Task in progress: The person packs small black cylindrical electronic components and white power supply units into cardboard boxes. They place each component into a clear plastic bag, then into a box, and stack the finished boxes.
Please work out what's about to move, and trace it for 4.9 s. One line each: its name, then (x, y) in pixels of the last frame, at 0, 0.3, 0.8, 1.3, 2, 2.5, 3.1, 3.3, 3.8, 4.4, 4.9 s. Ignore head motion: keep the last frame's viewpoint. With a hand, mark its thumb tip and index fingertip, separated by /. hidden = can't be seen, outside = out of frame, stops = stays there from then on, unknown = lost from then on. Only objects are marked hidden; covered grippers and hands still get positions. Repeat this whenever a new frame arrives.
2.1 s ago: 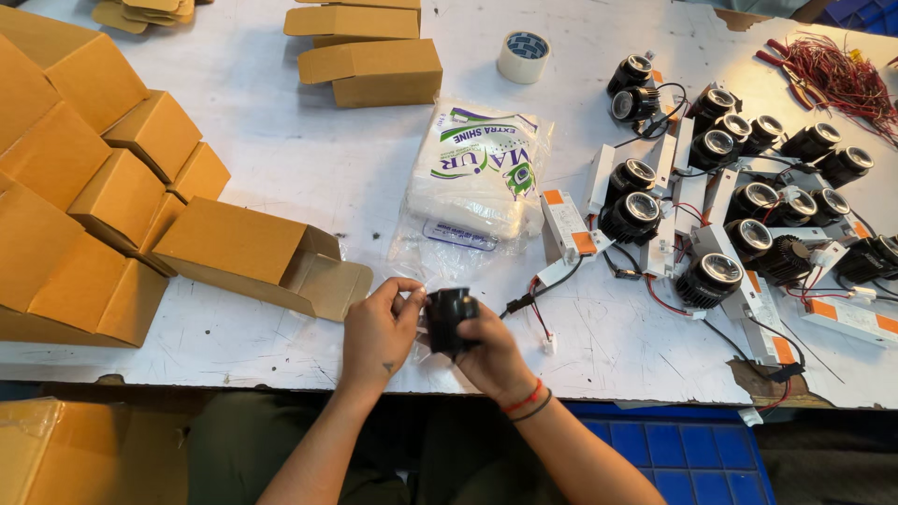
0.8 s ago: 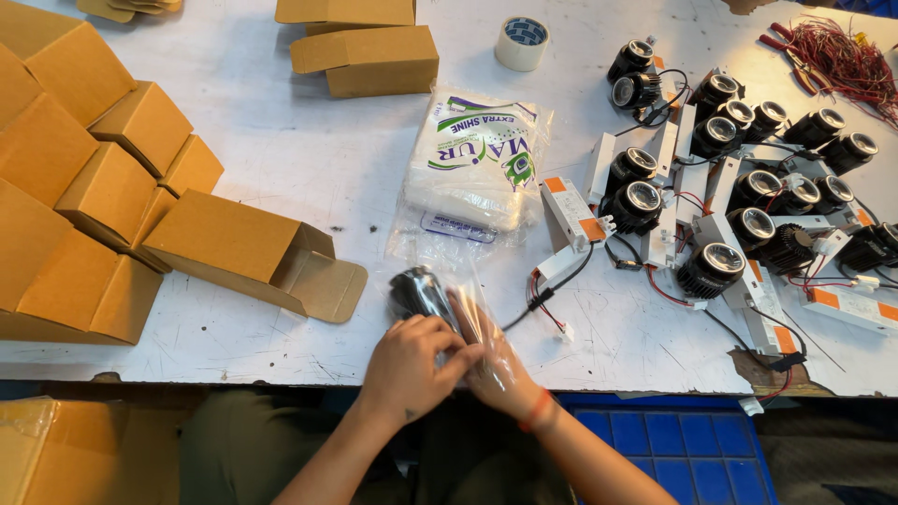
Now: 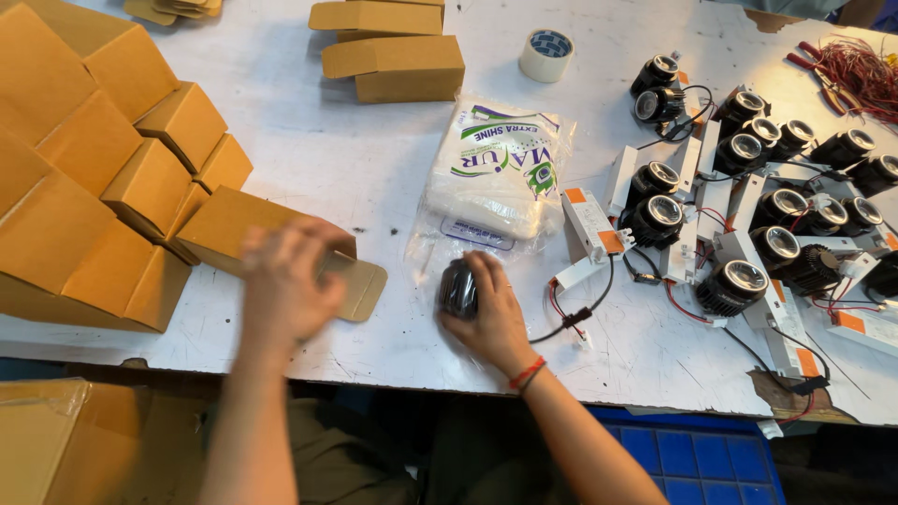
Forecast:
black cylindrical spotlight: (460, 288) (468, 320) (465, 335) (505, 176) (206, 234) (290, 235) (288, 270) (367, 284) (471, 402) (435, 442) (98, 464)
clear plastic bag: (457, 290) (461, 324) (462, 336) (500, 178) (199, 235) (290, 241) (285, 271) (367, 289) (471, 402) (435, 442) (106, 446)
white power supply with orange ends: (592, 222) (592, 222) (592, 222) (560, 295) (508, 295) (502, 341) (483, 260) (511, 286) (509, 326) (601, 371) (621, 264)
small brown cardboard box: (246, 234) (261, 243) (288, 257) (340, 294) (340, 294) (340, 294) (417, 266) (442, 286) (492, 270) (474, 290) (474, 290)
left hand: (343, 284)/(348, 240) (269, 305)/(306, 215) (341, 292)/(305, 196) (426, 305)/(424, 230) (275, 246)/(265, 242) (329, 266)/(328, 279) (353, 312)/(358, 287) (403, 322)/(401, 318) (454, 344)/(447, 342) (437, 359)/(393, 380) (280, 250)/(293, 257)
right hand: (444, 321)/(463, 257) (504, 343)/(474, 287) (482, 364)/(484, 315) (552, 224)/(587, 205) (504, 278)/(532, 258) (524, 358)/(524, 324) (531, 273)/(501, 266) (561, 291)/(530, 281) (579, 256)/(560, 285) (754, 307)/(695, 350) (849, 298)/(762, 282)

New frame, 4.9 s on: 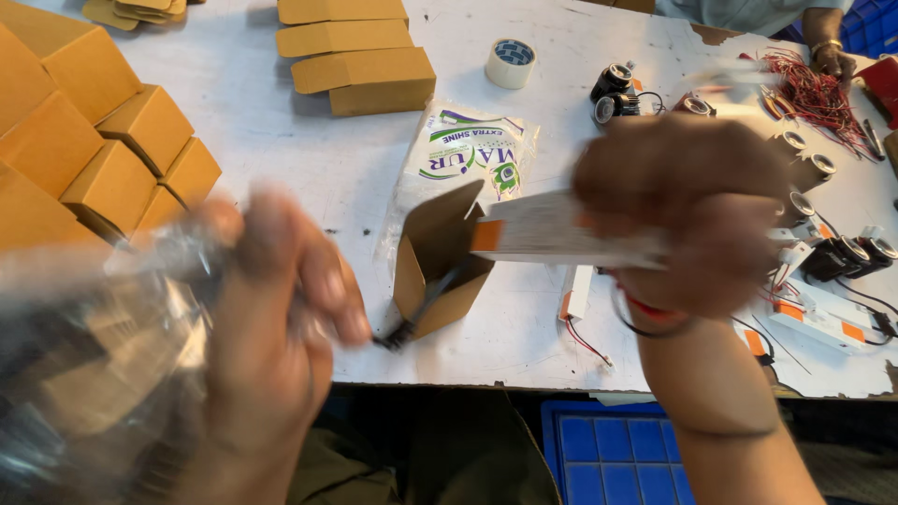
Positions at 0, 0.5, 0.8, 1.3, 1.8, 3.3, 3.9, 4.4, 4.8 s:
black cylindrical spotlight: (91, 379) (412, 211) (356, 216) (376, 260) (405, 255) (440, 256) (416, 261) (420, 266) (425, 272)
clear plastic bag: (98, 365) (412, 222) (348, 237) (374, 271) (405, 263) (437, 261) (416, 264) (422, 270) (426, 274)
small brown cardboard box: (442, 267) (444, 277) (445, 283) (455, 288) (472, 262) (442, 288) (439, 294) (438, 286) (441, 268)
left hand: (249, 202)/(262, 214) (473, 175)/(465, 186) (457, 192)/(450, 192) (460, 226)/(451, 215) (463, 231)/(452, 213) (385, 251)/(382, 213) (391, 253)/(383, 213) (401, 262)/(384, 218) (402, 261)/(395, 220)
right hand: (723, 222)/(670, 225) (462, 225)/(441, 186) (482, 244)/(470, 207) (474, 233)/(472, 219) (488, 253)/(469, 238) (448, 294)/(443, 202) (428, 281)/(403, 222) (455, 310)/(441, 290) (431, 322)/(444, 310)

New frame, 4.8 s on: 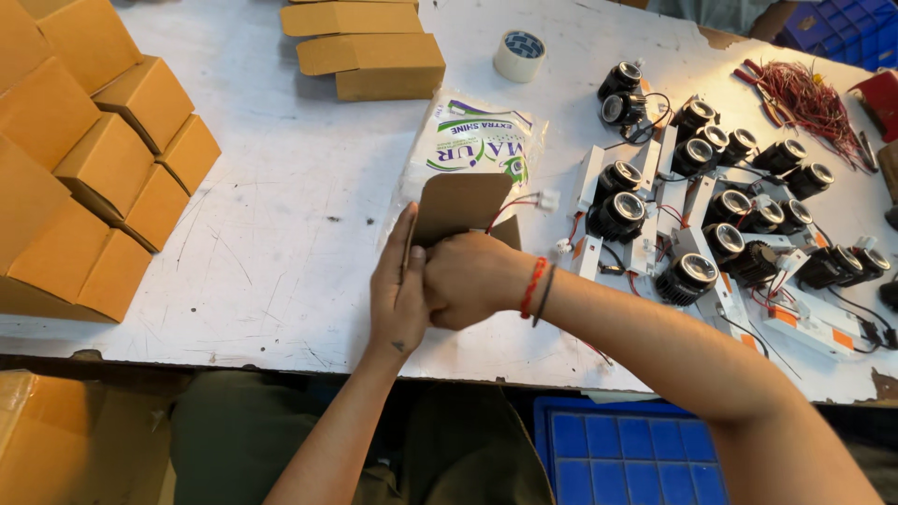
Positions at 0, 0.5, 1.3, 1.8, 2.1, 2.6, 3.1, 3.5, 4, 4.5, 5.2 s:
black cylindrical spotlight: (442, 263) (446, 271) (456, 275) (459, 277) (450, 275) (457, 283) (469, 286) (478, 288) (471, 322) (467, 304) (481, 306)
clear plastic bag: (442, 265) (446, 271) (456, 275) (459, 277) (450, 275) (460, 280) (470, 285) (478, 288) (471, 322) (467, 304) (481, 306)
white power supply with orange ends: hidden hidden (488, 249) (490, 251) hidden hidden hidden (480, 252) (473, 285) (491, 269) (490, 273)
small brown cardboard box: (456, 260) (454, 280) (465, 281) (465, 284) (461, 283) (457, 286) (461, 281) (474, 280) (454, 287) (471, 289) (471, 296)
left hand: (417, 250)/(413, 207) (424, 276)/(416, 215) (400, 256)/(412, 225) (403, 254)/(423, 226) (401, 250)/(430, 226) (408, 253)/(434, 227) (413, 271)/(439, 240) (400, 263)/(439, 245) (428, 248)/(431, 245) (409, 266)/(440, 236) (444, 277)/(453, 243)
right hand: (442, 314)/(455, 303) (490, 275)/(475, 278) (536, 230)/(530, 210) (489, 221)/(502, 188) (444, 252)/(432, 211) (446, 259)/(439, 236) (472, 304)/(469, 301) (568, 231)/(544, 238) (502, 258)/(460, 260) (508, 331)/(505, 235) (529, 268)/(498, 242)

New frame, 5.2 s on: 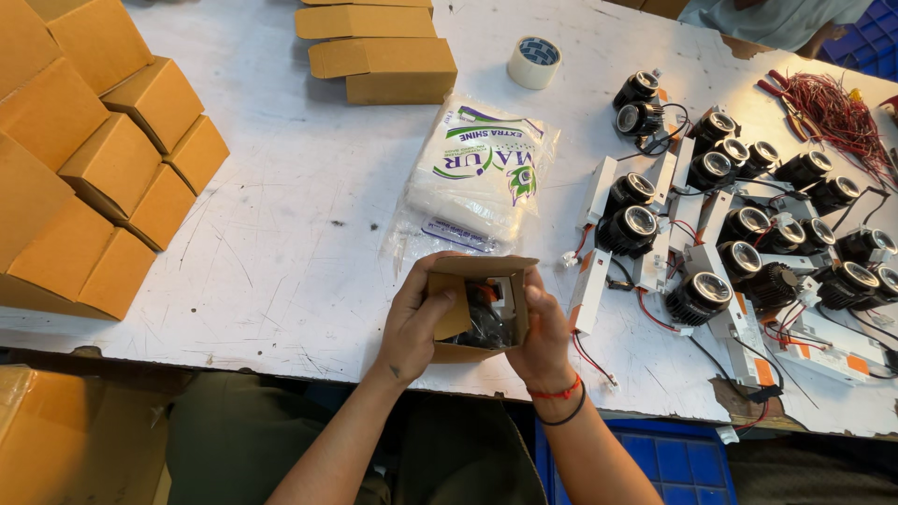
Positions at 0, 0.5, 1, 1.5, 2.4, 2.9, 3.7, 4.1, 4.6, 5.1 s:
small brown cardboard box: (474, 314) (476, 318) (479, 319) (477, 319) (480, 323) (485, 323) (154, 7) outside outside outside
left hand: (448, 293)/(458, 259) (451, 283)/(461, 264) (467, 365)/(476, 309) (478, 355)/(476, 294) (463, 351)/(483, 307) (475, 366)/(474, 270) (216, 232)/(214, 202) (204, 225)/(233, 202) (216, 218)/(255, 198) (230, 224)/(270, 204)
right hand: (535, 290)/(505, 260) (493, 296)/(485, 256) (545, 328)/(516, 327) (491, 353)/(489, 321) (520, 359)/(495, 339) (526, 256)/(482, 211) (347, 47)/(320, 44) outside (129, 31)/outside (108, 72)/outside

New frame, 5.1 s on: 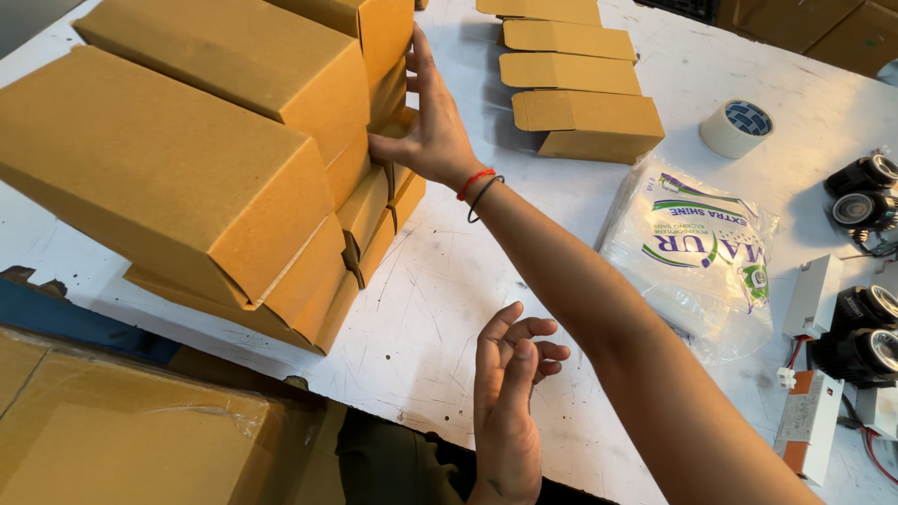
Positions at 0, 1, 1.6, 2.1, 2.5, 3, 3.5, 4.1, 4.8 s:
left hand: (517, 340)/(526, 306) (477, 371)/(478, 315) (60, 108)/(100, 90) (15, 121)/(100, 91) (45, 211)/(119, 155) outside/(97, 132) outside/(88, 98) (84, 269)/(183, 235) (99, 263)/(150, 216)
right hand: (368, 139)/(420, 25) (415, 185)/(464, 128) (404, 233)/(416, 183) (369, 249)/(383, 188) (361, 264)/(388, 171) (377, 237)/(413, 159) (353, 237)/(387, 160) (339, 337)/(349, 331) (431, 133)/(403, 130)

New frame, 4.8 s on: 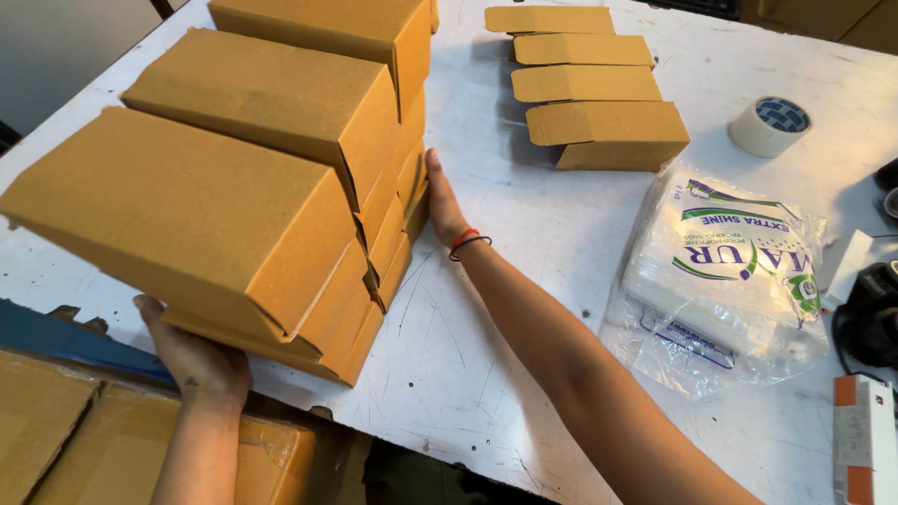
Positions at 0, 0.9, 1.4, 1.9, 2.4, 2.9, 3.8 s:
small brown cardboard box: (620, 135) (620, 135) (620, 135) (588, 147) (520, 235) (523, 313) (523, 313)
stack of brown cardboard boxes: (260, 203) (324, 222) stops
left hand: (137, 305)/(182, 258) (372, 371)/(324, 335) (561, 218)/(572, 167) (521, 149)/(527, 135) (479, 302)/(459, 288) (666, 444)/(643, 374) (641, 427)/(621, 398)
right hand: (435, 153)/(410, 152) (649, 468)/(637, 453) outside/(726, 501) outside outside (714, 338)/(727, 323) (749, 377)/(740, 350)

